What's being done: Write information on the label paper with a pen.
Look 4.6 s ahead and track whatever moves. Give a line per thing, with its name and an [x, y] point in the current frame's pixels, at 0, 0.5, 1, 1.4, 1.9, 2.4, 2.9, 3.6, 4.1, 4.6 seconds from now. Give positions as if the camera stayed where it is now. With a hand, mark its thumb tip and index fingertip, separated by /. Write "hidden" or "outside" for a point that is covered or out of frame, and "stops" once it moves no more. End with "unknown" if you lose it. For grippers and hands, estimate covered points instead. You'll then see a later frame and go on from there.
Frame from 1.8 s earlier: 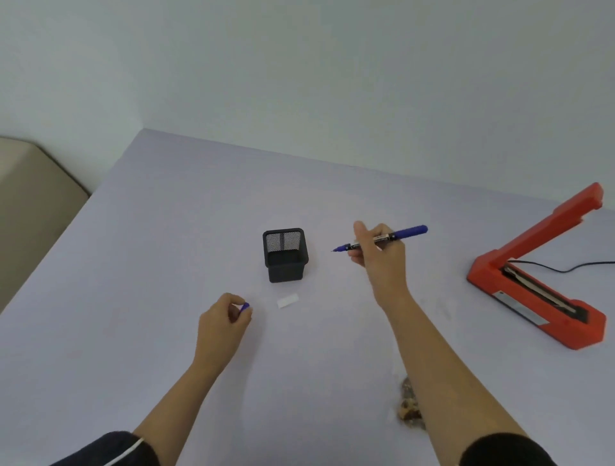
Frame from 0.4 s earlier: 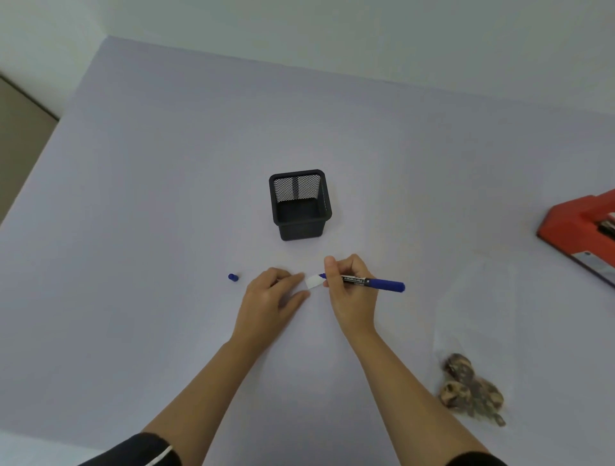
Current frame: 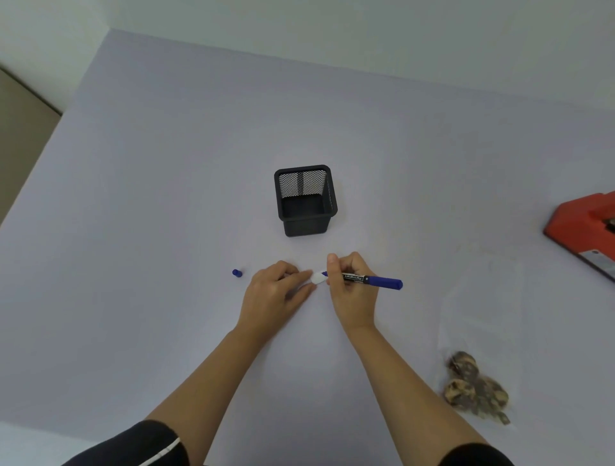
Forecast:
blue marker pen: [362, 279] [358, 283] [355, 286] [354, 289] [355, 285] [355, 281] [350, 285] stops
left hand: [311, 282]/[307, 271] [314, 282]/[308, 270] [312, 276]/[305, 275] [304, 271]/[299, 274] [306, 280]/[307, 268] stops

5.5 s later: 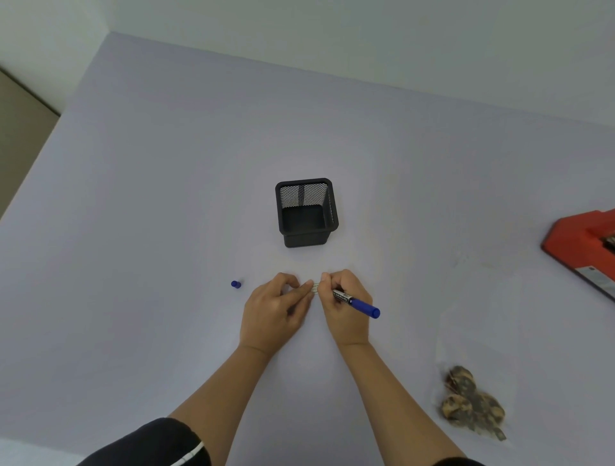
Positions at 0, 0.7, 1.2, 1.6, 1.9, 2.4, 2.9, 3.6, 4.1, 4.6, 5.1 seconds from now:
blue marker pen: [350, 301] [351, 300] [352, 302] [353, 300] [353, 300] [352, 299] [353, 298] [406, 298] [431, 287] [447, 281] [474, 285]
small blue pen cap: [235, 284] [235, 284] [235, 284] [235, 284] [235, 284] [235, 284] [235, 284] [235, 284] [235, 284] [275, 285] [355, 285]
left hand: [309, 291]/[309, 282] [308, 291]/[308, 283] [308, 290]/[309, 282] [308, 290]/[309, 282] [308, 290]/[309, 282] [308, 292]/[309, 282] [308, 291]/[309, 283] [310, 292]/[309, 283] [305, 289]/[305, 272] [240, 286]/[248, 281] [336, 284]/[353, 279]
right hand: [327, 275]/[330, 293] [329, 276]/[331, 294] [329, 275]/[331, 293] [329, 275]/[332, 293] [329, 275]/[331, 293] [329, 275]/[331, 294] [330, 275]/[332, 293] [369, 270]/[370, 288] [425, 266]/[402, 280] [451, 257]/[440, 274] [472, 257]/[468, 277]

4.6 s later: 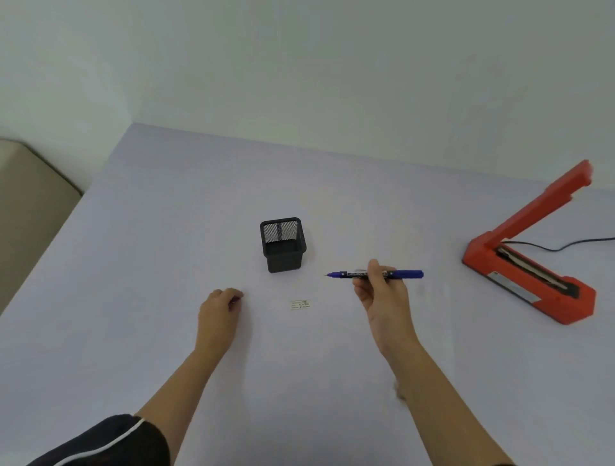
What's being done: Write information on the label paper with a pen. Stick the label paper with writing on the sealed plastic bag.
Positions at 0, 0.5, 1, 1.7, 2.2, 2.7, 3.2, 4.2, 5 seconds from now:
blue marker pen: [375, 275] [377, 265] [358, 264] [306, 210] [284, 233] [289, 235] stops
small blue pen cap: [261, 290] [309, 269] [306, 273] [283, 236] hidden hidden hidden hidden hidden
small white label: [301, 304] [301, 304] [301, 304] [301, 304] [301, 304] [301, 304] [302, 301] [310, 281] [314, 282]
left hand: [234, 302]/[240, 298] [298, 271]/[307, 265] [296, 268]/[302, 272] [260, 233]/[254, 222] [262, 238]/[257, 229] [288, 302]/[286, 294] [292, 296]/[293, 300] [299, 286]/[300, 270] [294, 289]/[295, 276]
right hand: [373, 258]/[368, 269] [371, 248]/[369, 258] [341, 251]/[346, 262] [316, 194]/[314, 198] [281, 221]/[289, 200] [310, 308]/[307, 293] [308, 298]/[307, 298] [321, 280]/[317, 272] [319, 279]/[317, 272]

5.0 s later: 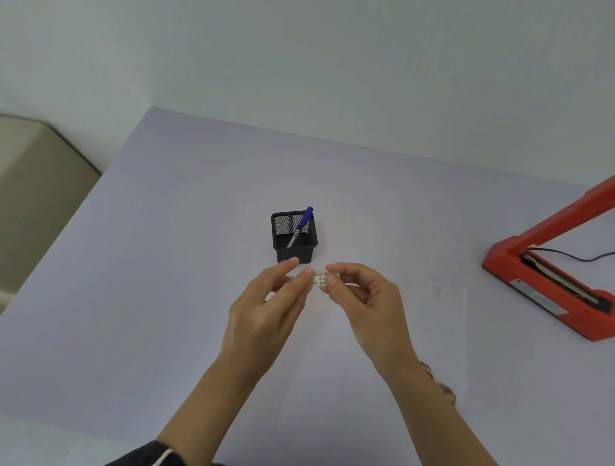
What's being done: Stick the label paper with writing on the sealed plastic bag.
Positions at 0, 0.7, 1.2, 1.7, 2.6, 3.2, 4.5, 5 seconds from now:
small white label: [322, 279] [319, 280] [318, 281] [317, 287] [321, 290] [268, 287] [476, 322] [475, 320]
left hand: [301, 285]/[302, 272] [308, 283]/[310, 274] [299, 275]/[308, 275] [298, 280]/[306, 280] [300, 287]/[310, 284] [251, 290]/[258, 289] [434, 320]/[433, 322] [429, 316]/[429, 320]
right hand: [328, 277]/[326, 269] [327, 279]/[324, 271] [328, 281]/[325, 270] [319, 298]/[323, 274] [320, 303]/[319, 284] [303, 291]/[307, 292] [450, 342]/[459, 322] [452, 340]/[451, 321]

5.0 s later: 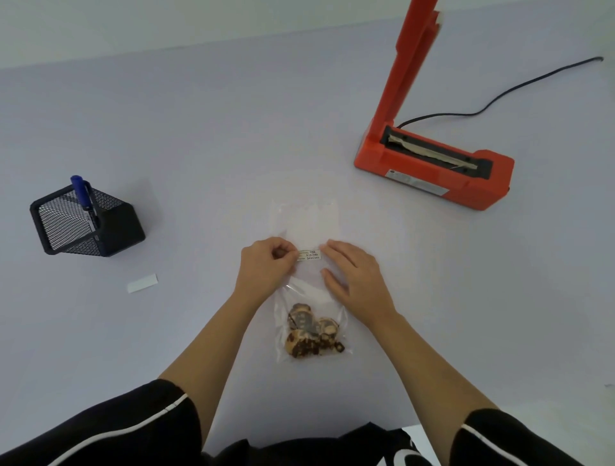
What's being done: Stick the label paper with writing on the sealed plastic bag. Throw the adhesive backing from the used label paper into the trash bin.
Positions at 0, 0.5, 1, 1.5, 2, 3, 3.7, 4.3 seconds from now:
small white label: [307, 255] [308, 255] [297, 258] [297, 258] [297, 258] [297, 258] [297, 258] [204, 77]
clear plastic bag of brown items: [312, 288] [312, 288] [312, 288] [312, 288] [312, 288] [312, 288] [286, 270] [224, 124]
left hand: [294, 251]/[297, 255] [293, 255]/[292, 244] [307, 272]/[300, 253] [296, 268]/[289, 248] [301, 279]/[292, 249] [291, 278]/[273, 243] [267, 286]/[237, 265] [202, 132]/[180, 121]
right hand: [326, 267]/[324, 245] [326, 267]/[321, 250] [327, 268]/[322, 250] [326, 266]/[324, 243] [313, 275]/[315, 243] [313, 272]/[323, 239] [283, 303]/[317, 253] [214, 141]/[253, 101]

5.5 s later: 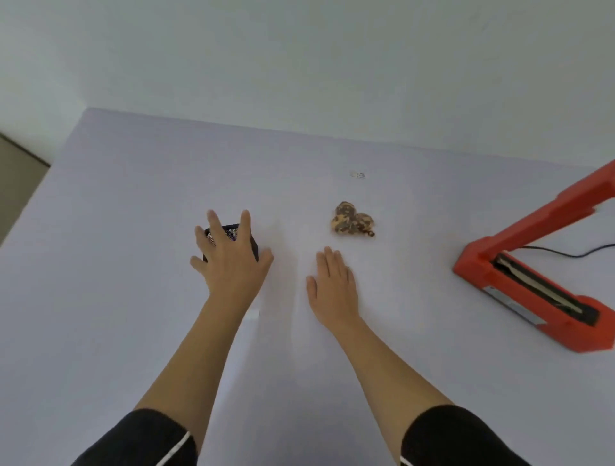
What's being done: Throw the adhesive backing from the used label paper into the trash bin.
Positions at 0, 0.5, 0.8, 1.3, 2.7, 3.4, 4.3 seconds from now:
white label backing strip: [252, 315] [252, 315] [252, 315] [252, 315] [91, 423] outside outside
black mesh pen holder: [232, 248] [282, 176] [310, 144] [313, 129] [313, 129] hidden hidden
left hand: [266, 250]/[246, 212] [300, 179]/[285, 129] [327, 148]/[299, 104] [334, 144]/[303, 102] [88, 429]/[98, 410] outside outside
right hand: [313, 272]/[323, 248] [310, 281]/[324, 254] [310, 282]/[323, 255] [311, 283]/[325, 254] [148, 408]/[165, 360] outside [170, 459]/[176, 434]

